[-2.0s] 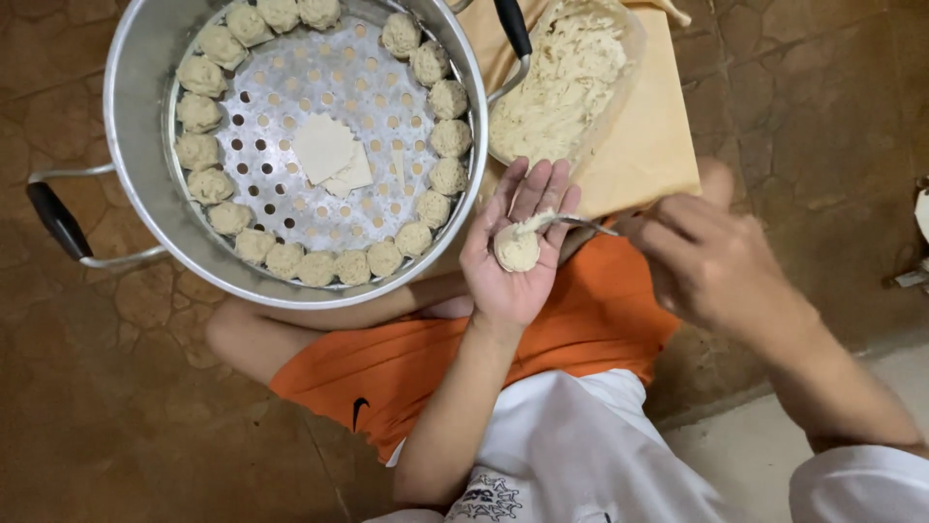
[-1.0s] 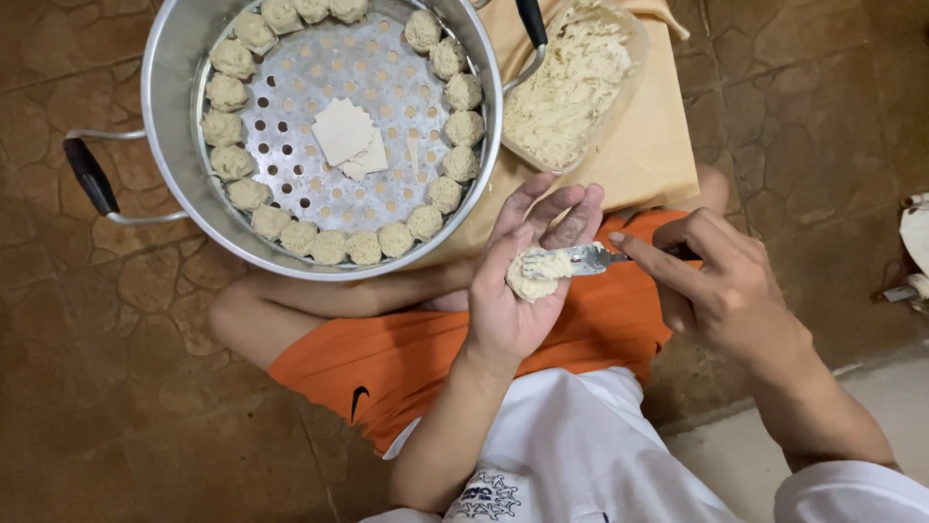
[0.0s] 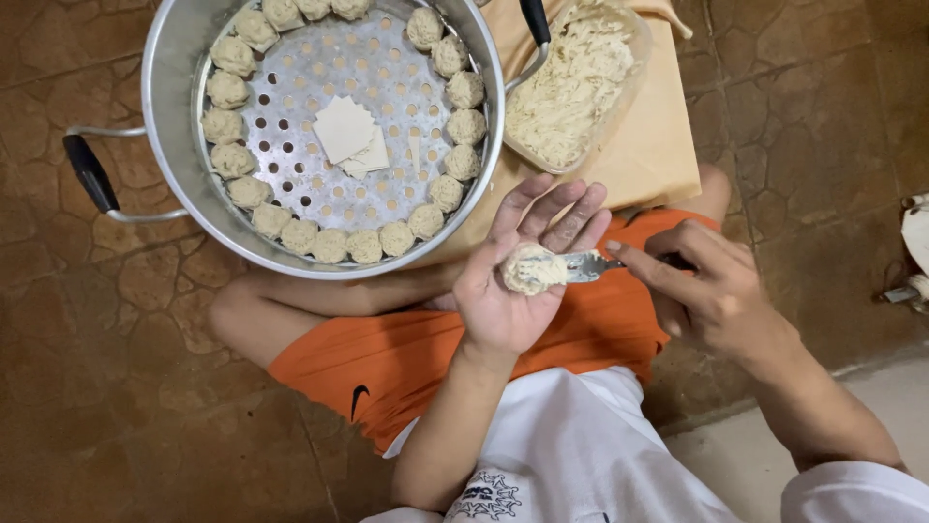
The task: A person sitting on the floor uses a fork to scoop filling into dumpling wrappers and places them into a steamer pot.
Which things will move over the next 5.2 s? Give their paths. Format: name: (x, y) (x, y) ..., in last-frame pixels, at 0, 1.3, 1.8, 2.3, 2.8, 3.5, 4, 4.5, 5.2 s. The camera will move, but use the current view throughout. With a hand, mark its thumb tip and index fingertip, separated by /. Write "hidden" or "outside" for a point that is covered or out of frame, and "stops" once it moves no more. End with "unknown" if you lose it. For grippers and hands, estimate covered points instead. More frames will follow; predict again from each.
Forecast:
metal fork: (613, 264) (634, 260) (639, 248) (669, 247) (651, 262) (676, 266) (650, 256) (666, 250) (679, 252)
left hand: (513, 235)/(548, 185) (492, 213)/(520, 183) (510, 211)/(541, 173) (493, 204)/(521, 173) (506, 214)/(538, 187) (499, 217)/(531, 183) (497, 216)/(529, 186) (506, 222)/(519, 185) (509, 212)/(519, 175)
right hand: (677, 258)/(615, 245) (701, 254)/(648, 248) (709, 239)/(647, 231) (745, 231)/(682, 226) (724, 251)/(650, 242) (766, 241)/(690, 240) (716, 235)/(657, 233) (733, 240)/(672, 226) (763, 246)/(694, 229)

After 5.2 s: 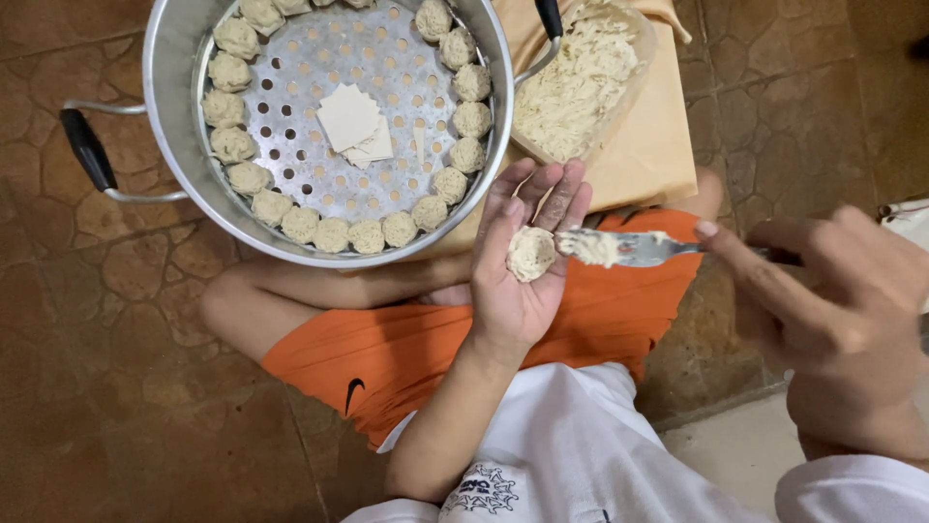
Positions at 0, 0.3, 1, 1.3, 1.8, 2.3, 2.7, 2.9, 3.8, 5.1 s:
metal fork: (685, 247) (659, 248) (633, 86) (603, 80) (587, 90) (589, 98) (584, 108) (585, 107) (644, 134) (627, 255)
round pale dumpling: (530, 254) (529, 249) (525, 224) (523, 214) (518, 210) (517, 209) (516, 208) (516, 208) (532, 218) (541, 271)
left hand: (518, 205)/(528, 168) (504, 193)/(534, 164) (513, 182)/(535, 165) (514, 170)/(536, 151) (513, 168)/(539, 152) (512, 168)/(541, 152) (510, 167)/(541, 150) (511, 165)/(542, 150) (517, 175)/(543, 146) (518, 210)/(558, 176)
right hand: (767, 242)/(700, 225) (730, 242)/(666, 228) (643, 73)/(673, 99) (609, 68)/(638, 93) (592, 82)/(616, 96) (601, 96)/(624, 121) (600, 109)/(614, 120) (602, 109)/(599, 119) (678, 147)/(652, 138) (697, 254)/(635, 243)

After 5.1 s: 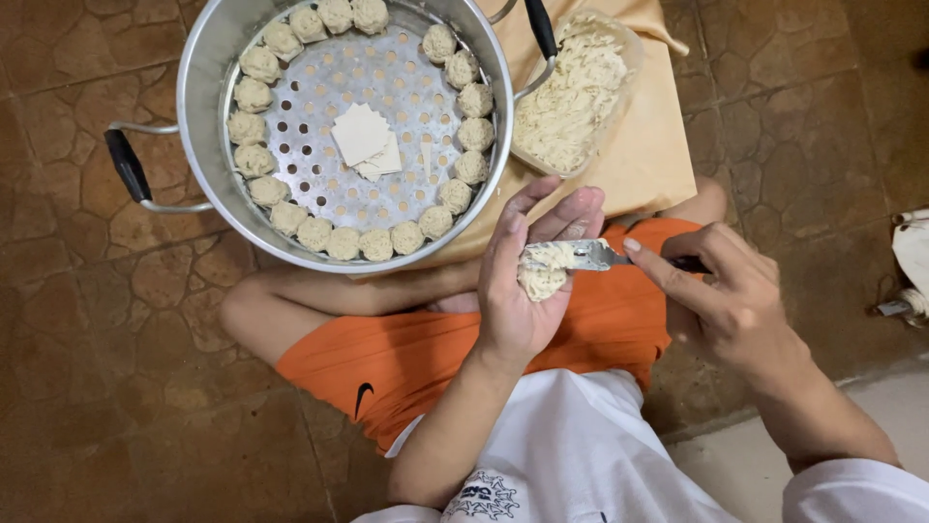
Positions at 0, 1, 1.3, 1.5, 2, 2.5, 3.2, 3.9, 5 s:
metal fork: (624, 260) (644, 251) (655, 256) (667, 255) (648, 267) (662, 273) (646, 266) (660, 254) (659, 264)
left hand: (517, 216)/(555, 184) (523, 219)/(562, 181) (529, 225)/(540, 185) (505, 215)/(542, 186) (527, 226)/(545, 195) (510, 220)/(542, 195) (514, 224)/(550, 200) (525, 236)/(554, 173) (534, 241)/(562, 180)
right hand: (693, 259)/(631, 248) (731, 252)/(653, 241) (739, 256)/(666, 246) (735, 258)/(675, 247) (727, 262)/(655, 254) (750, 270)/(671, 259) (729, 266)/(653, 252) (749, 253)/(672, 242) (752, 257)/(666, 249)

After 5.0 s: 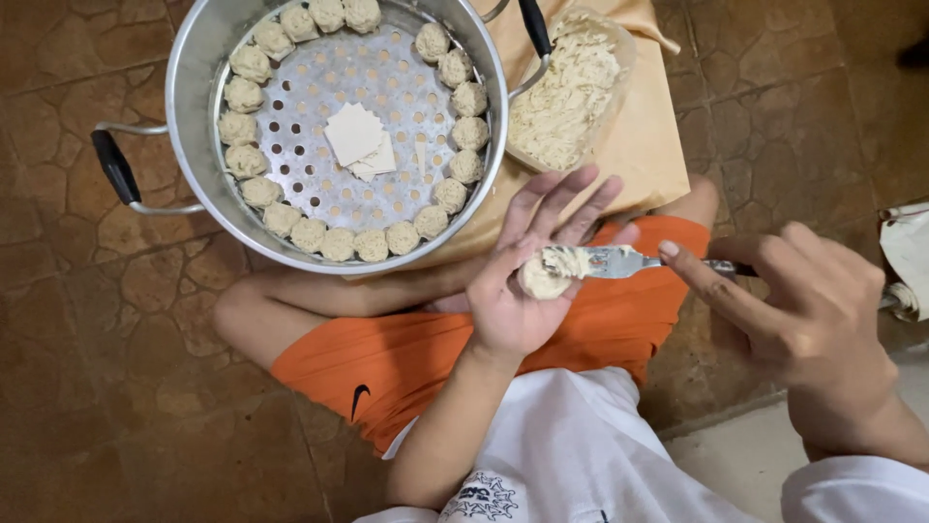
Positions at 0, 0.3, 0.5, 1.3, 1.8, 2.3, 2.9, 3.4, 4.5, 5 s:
metal fork: (655, 261) (674, 261) (651, 272) (663, 273) (650, 260) (666, 122) (579, 88) (578, 93) (584, 118) (628, 109)
round pale dumpling: (544, 273) (538, 270) (540, 270) (526, 269) (527, 269) (529, 247) (519, 218) (516, 216) (516, 214) (523, 214)
left hand: (530, 240)/(557, 179) (535, 221)/(545, 186) (534, 222)/(539, 193) (520, 222)/(524, 195) (529, 221)/(534, 183) (531, 214)/(547, 198) (518, 183)/(536, 159) (515, 181)/(539, 165) (512, 178)/(540, 158) (517, 179)/(546, 156)
right hand: (746, 253)/(661, 247) (766, 255)/(683, 245) (726, 271)/(655, 257) (731, 267)/(673, 260) (717, 256)/(655, 244) (678, 114)/(680, 121) (604, 90)/(616, 99) (585, 85)/(601, 91) (588, 115)/(608, 121) (634, 107)/(649, 116)

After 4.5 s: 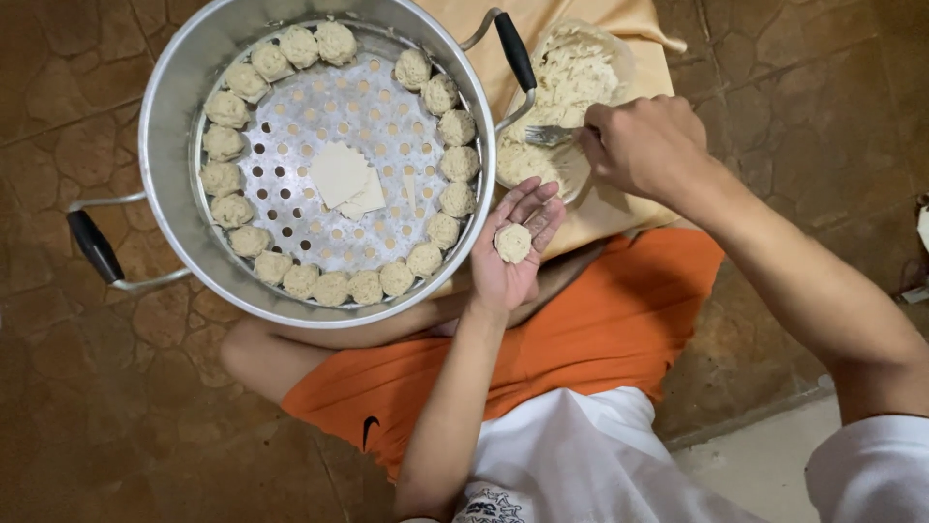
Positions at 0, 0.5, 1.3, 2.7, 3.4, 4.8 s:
metal fork: (581, 134) (626, 126) (615, 289) (632, 300) (645, 303) (632, 335)
round pale dumpling: (512, 243) (519, 244) (535, 298) (525, 323) (511, 321) (533, 331)
left hand: (506, 205)/(534, 182) (510, 208)/(540, 182) (525, 249)/(556, 217) (511, 276)/(532, 244) (500, 282)/(511, 245) (501, 286)/(541, 256)
right hand: (584, 132)/(606, 135) (632, 124)/(650, 132) (675, 276)/(615, 276) (687, 298)/(635, 290) (716, 299)/(650, 290) (707, 330)/(636, 315)

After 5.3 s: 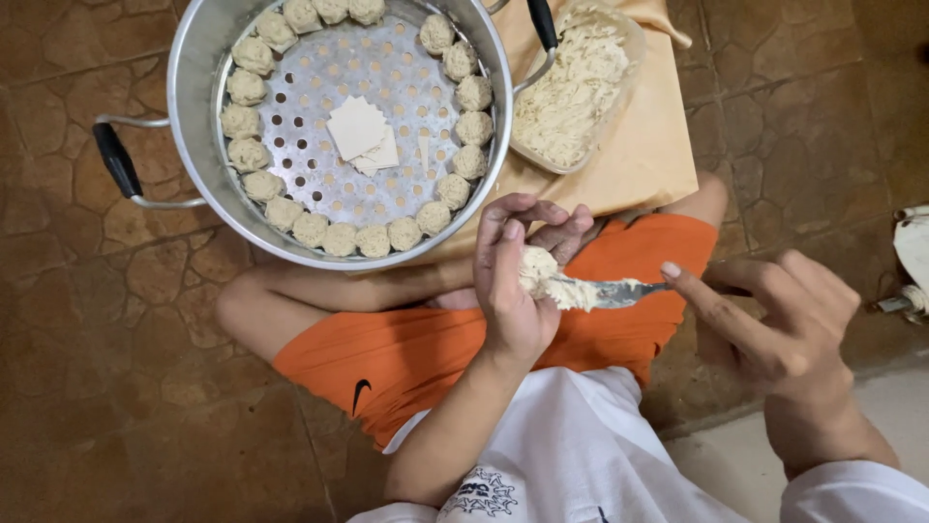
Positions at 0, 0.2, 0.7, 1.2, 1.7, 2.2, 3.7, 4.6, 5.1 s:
metal fork: (658, 286) (652, 276) (683, 272) (642, 286) (633, 286) (671, 290) (645, 285) (625, 291) (643, 284)
left hand: (521, 227)/(535, 211) (486, 232)/(529, 183) (524, 214)/(534, 176) (499, 219)/(532, 199) (502, 237)/(561, 211) (511, 226)/(523, 198) (516, 219)/(512, 183) (499, 225)/(501, 194) (495, 238)/(512, 176)
right hand: (730, 282)/(669, 268) (724, 274)/(662, 260) (748, 269)/(692, 254) (728, 284)/(647, 271) (705, 285)/(638, 271) (740, 286)/(675, 272) (710, 287)/(649, 272) (704, 299)/(629, 276) (730, 284)/(652, 267)

